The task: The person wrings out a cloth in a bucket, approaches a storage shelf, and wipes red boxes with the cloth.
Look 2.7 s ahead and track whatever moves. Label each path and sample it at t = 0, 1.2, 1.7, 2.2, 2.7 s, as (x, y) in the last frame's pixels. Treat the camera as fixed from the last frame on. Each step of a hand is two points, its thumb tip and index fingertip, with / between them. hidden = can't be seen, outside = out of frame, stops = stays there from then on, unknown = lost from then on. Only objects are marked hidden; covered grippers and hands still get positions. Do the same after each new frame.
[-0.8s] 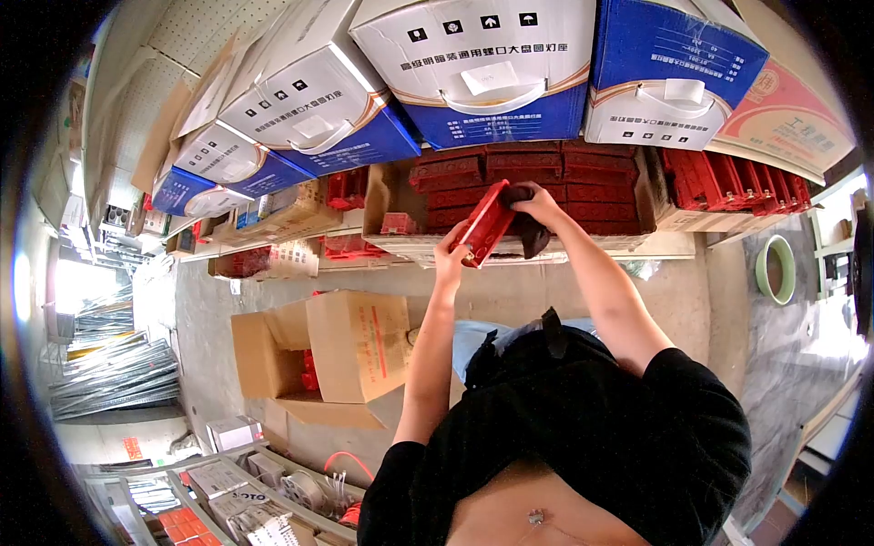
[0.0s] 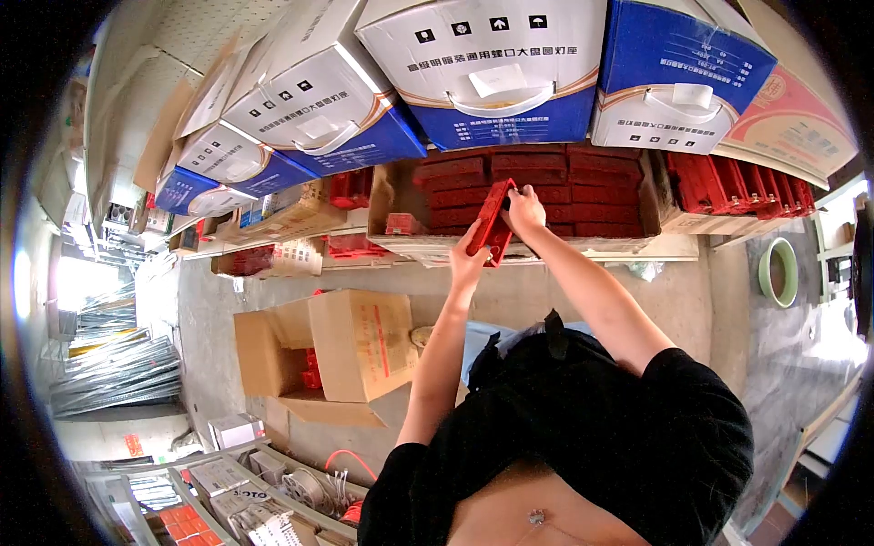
red plastic box: (493, 221) (495, 214) (502, 215) (496, 205) (470, 216)
dark brown cloth: (512, 216) (497, 226) (499, 230) (545, 198) (472, 298)
left hand: (484, 246)/(479, 219) (485, 238)/(476, 216) (480, 234)/(478, 220) (471, 229)/(471, 216) (444, 251)/(454, 225)
right hand: (505, 212)/(511, 196) (499, 236)/(494, 222) (513, 232)/(502, 228) (561, 186)/(580, 173) (472, 245)/(482, 240)

